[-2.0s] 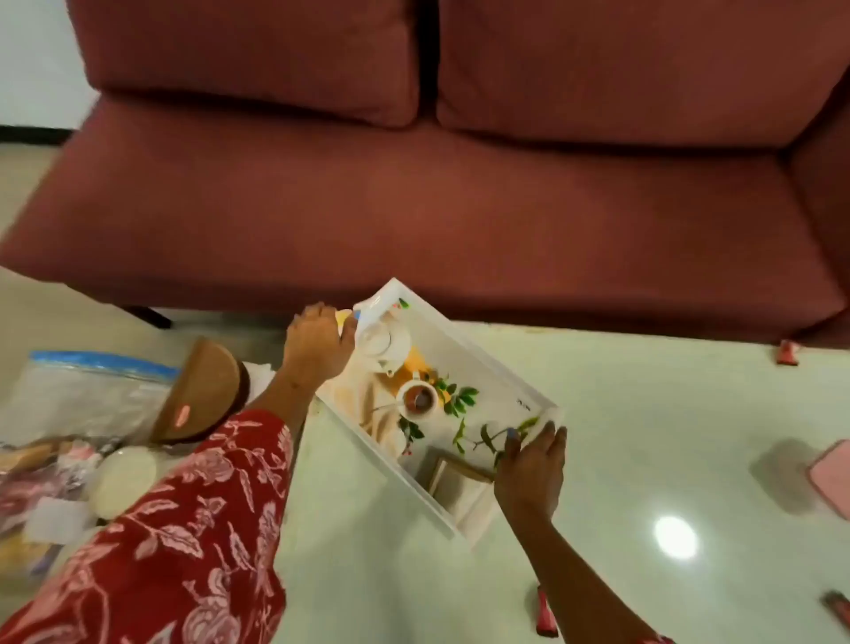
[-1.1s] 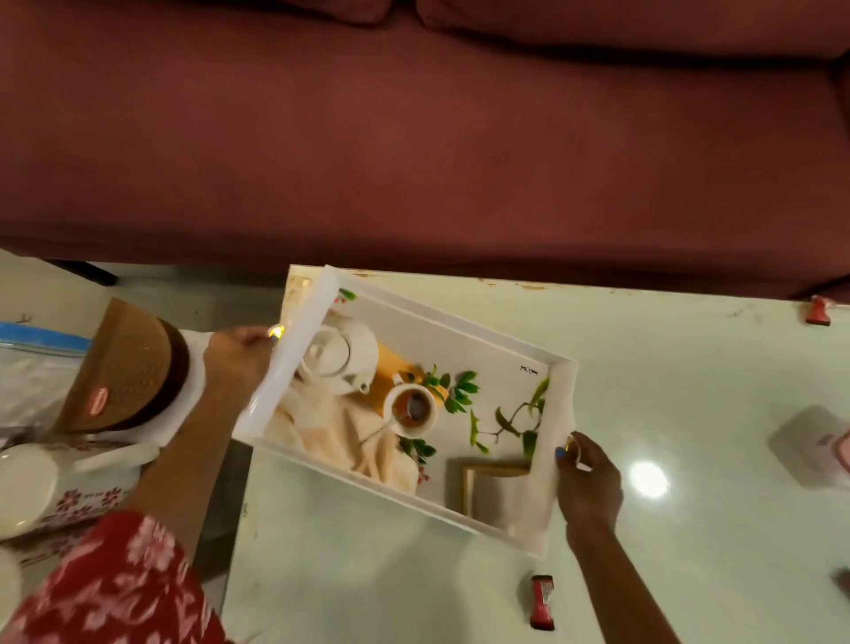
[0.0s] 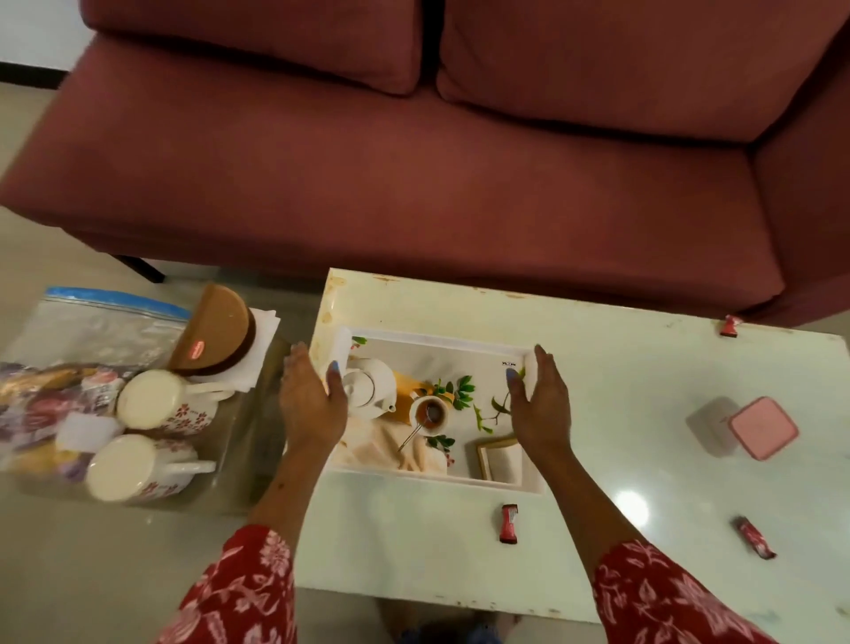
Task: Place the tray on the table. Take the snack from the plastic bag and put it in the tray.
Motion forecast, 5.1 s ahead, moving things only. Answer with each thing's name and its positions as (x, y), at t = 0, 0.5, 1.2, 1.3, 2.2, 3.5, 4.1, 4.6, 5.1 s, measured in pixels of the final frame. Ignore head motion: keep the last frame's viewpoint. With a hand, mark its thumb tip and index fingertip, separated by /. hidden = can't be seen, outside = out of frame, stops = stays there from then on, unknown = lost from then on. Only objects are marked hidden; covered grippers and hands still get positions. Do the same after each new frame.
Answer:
clear zip bag with blue seal: (77, 382) (77, 382) (162, 377) (169, 381) (162, 320) (436, 407) (424, 420) (445, 434) (454, 465)
red and orange aloo bhujia packet: (46, 405) (46, 405) (46, 405) (46, 405) outside hidden hidden (459, 482) (424, 518)
left hand: (332, 362)/(299, 344) (244, 374)/(189, 359) outside outside (1, 392)/(2, 391) (507, 449)/(481, 462) (447, 431)/(452, 463) (365, 490)/(347, 481) (407, 538)/(435, 503)
right hand: (511, 369)/(539, 346) (383, 323)/(408, 279) (72, 333)/(105, 300) (85, 333)/(114, 299) (12, 214)/outside (489, 420)/(491, 424) (462, 448)/(456, 440) (607, 451)/(607, 439) (438, 542)/(467, 539)

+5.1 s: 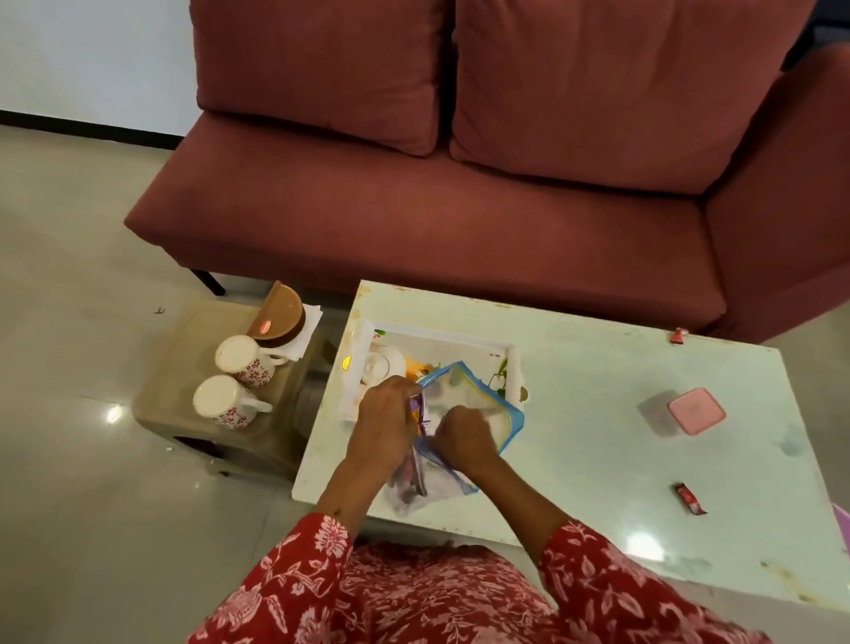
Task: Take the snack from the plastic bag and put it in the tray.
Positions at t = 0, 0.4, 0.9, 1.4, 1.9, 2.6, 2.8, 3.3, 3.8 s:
clear zip bag with blue seal: (449, 436) (456, 449) (463, 428) (429, 383) (425, 370) (456, 381) (480, 386) (477, 379) (433, 351)
black salted peanuts packet: hidden hidden hidden (526, 320) (495, 399) (517, 391) stops
red and orange aloo bhujia packet: (416, 414) (420, 424) (426, 408) (404, 379) (401, 371) (425, 377) (433, 393) (428, 380) (546, 269)
left hand: (403, 400)/(420, 387) (390, 418)/(410, 396) (406, 407)/(420, 380) (379, 366)/(383, 340) (362, 363)/(368, 339) (400, 371)/(407, 346) (415, 375)/(425, 350) (413, 371)/(422, 347) (379, 349)/(381, 326)
right hand: (424, 431)/(444, 436) (413, 462)/(434, 463) (423, 440)/(435, 441) (573, 316)/(554, 309) (514, 408)/(505, 403) (442, 369)/(444, 381) (427, 385)/(443, 389) (436, 379)/(442, 387) (585, 277)/(576, 268)

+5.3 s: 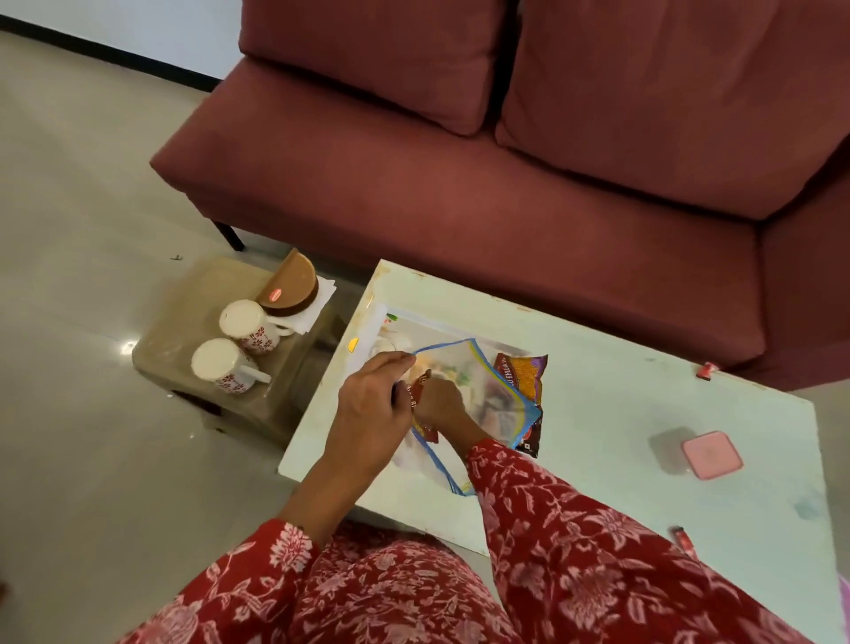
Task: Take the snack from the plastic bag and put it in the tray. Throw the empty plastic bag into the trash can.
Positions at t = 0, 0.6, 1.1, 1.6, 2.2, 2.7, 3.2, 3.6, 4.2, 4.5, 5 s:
clear zip bag with blue seal: (467, 412) (423, 358) (399, 364) (406, 393) (450, 444) (523, 521) outside outside outside outside outside
red and orange aloo bhujia packet: (424, 402) (578, 316) (495, 396) stops
left hand: (398, 380)/(412, 352) (359, 352)/(366, 324) (327, 355)/(336, 327) (370, 361)/(384, 357) (462, 419)/(450, 391) (527, 534)/(543, 472) outside/(794, 624) outside outside outside outside
right hand: (418, 405)/(417, 408) (603, 299)/(590, 294) (500, 386)/(499, 398) (453, 353)/(433, 366) (479, 407)/(466, 400) (531, 492)/(524, 474) outside/(761, 624) outside outside outside outside

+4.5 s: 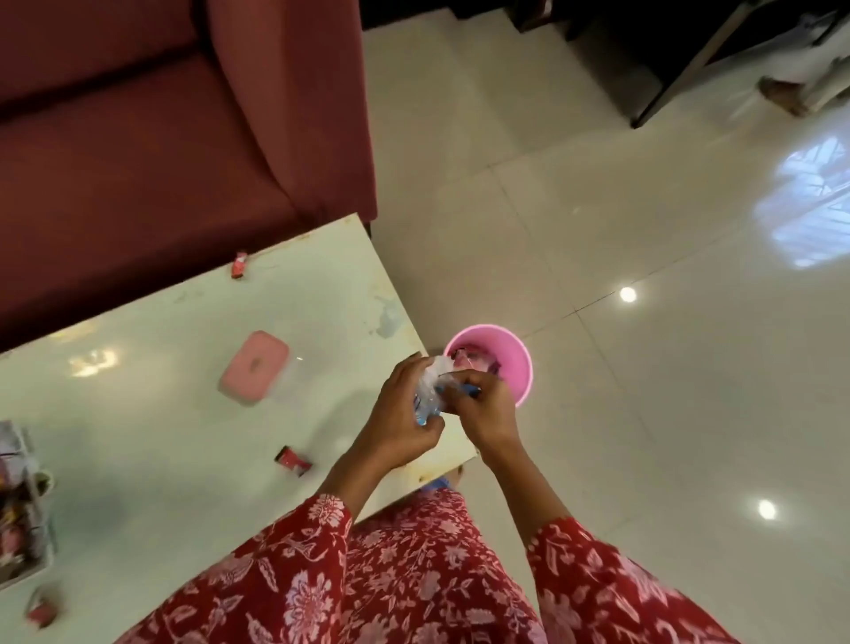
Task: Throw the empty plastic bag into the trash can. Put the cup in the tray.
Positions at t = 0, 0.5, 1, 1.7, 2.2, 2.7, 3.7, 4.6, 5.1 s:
clear zip bag with blue seal: (438, 389) (494, 356) (482, 355) (482, 355) (482, 355) hidden hidden hidden hidden
left hand: (437, 413)/(432, 354) (484, 381)/(475, 357) (472, 367)/(462, 350) (76, 610)/(33, 598) outside outside outside outside outside
right hand: (445, 388)/(438, 384) (505, 369)/(501, 354) (516, 353)/(517, 337) (244, 451)/(272, 417) outside outside outside outside outside

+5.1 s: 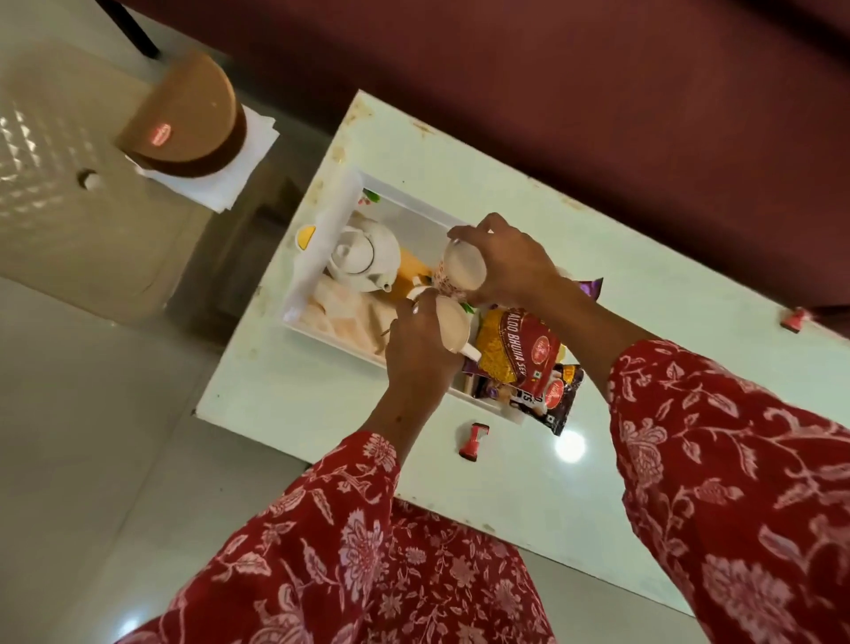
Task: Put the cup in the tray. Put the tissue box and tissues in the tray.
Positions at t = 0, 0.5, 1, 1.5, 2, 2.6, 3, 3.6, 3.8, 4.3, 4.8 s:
brown semicircular tissue holder: (186, 120) (186, 120) (181, 109) (211, 116) (184, 84) (370, 227) (367, 244) (367, 235) stops
stack of white tissues: (223, 162) (223, 162) (223, 162) (223, 162) (223, 162) (223, 162) (223, 162) (211, 139) (227, 150) (225, 160) (274, 183)
left hand: (464, 356)/(434, 294) (463, 353)/(410, 275) (143, 142)/(123, 126) (162, 159)/(138, 102) (115, 100)/(108, 95) (332, 233)/(340, 230) (337, 252)/(341, 241) (214, 130)/(187, 118) (215, 141)/(194, 124) (201, 142)/(171, 141) (236, 166)/(239, 162)
right hand: (467, 306)/(453, 231) (465, 304)/(451, 222) (269, 160)/(261, 145) (202, 133)/(215, 133) (121, 42)/(139, 29) (360, 225)/(378, 211) (371, 260)/(378, 227) (240, 161)/(281, 147) (218, 135)/(249, 128) (222, 146)/(243, 152) (268, 166)/(300, 162)

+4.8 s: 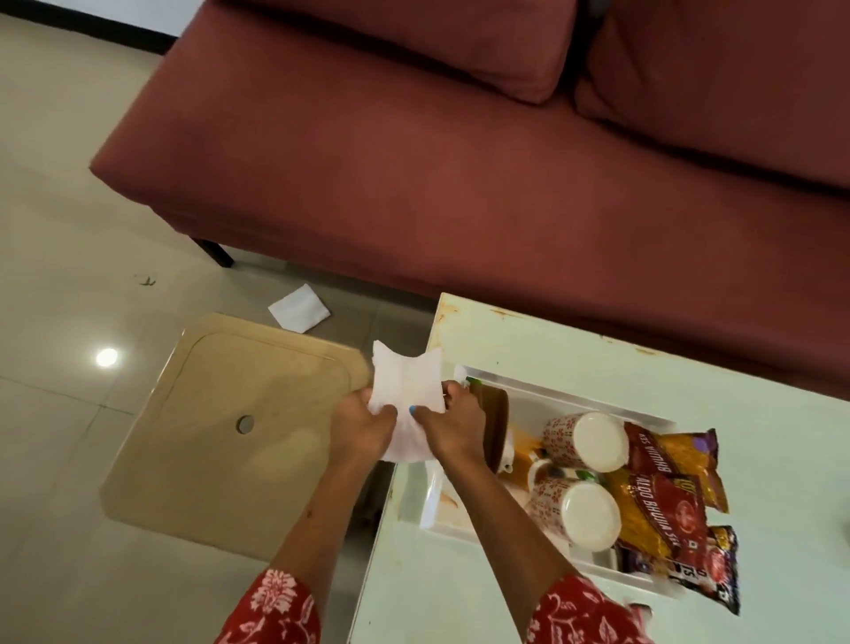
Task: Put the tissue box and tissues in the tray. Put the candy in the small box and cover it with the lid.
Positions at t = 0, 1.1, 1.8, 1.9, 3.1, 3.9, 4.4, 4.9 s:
white printed serving tray: (558, 481) (558, 481) (558, 481) (558, 481) (558, 481) (552, 477) (585, 495) (736, 538)
stack of white tissues: (405, 401) (496, 420) (489, 421) (489, 421) (483, 441) stops
left hand: (388, 404)/(384, 396) (493, 448)/(492, 436) (494, 465)/(487, 449) (494, 467)/(486, 447) (476, 446)/(448, 448) (445, 396)/(433, 421) (487, 409)/(470, 437) (642, 454)/(606, 479)
right hand: (414, 398)/(433, 385) (505, 445)/(502, 438) (502, 452)/(491, 449) (501, 452)/(489, 450) (749, 520)/(739, 526) (716, 496)/(691, 504) (751, 516)/(732, 524) outside

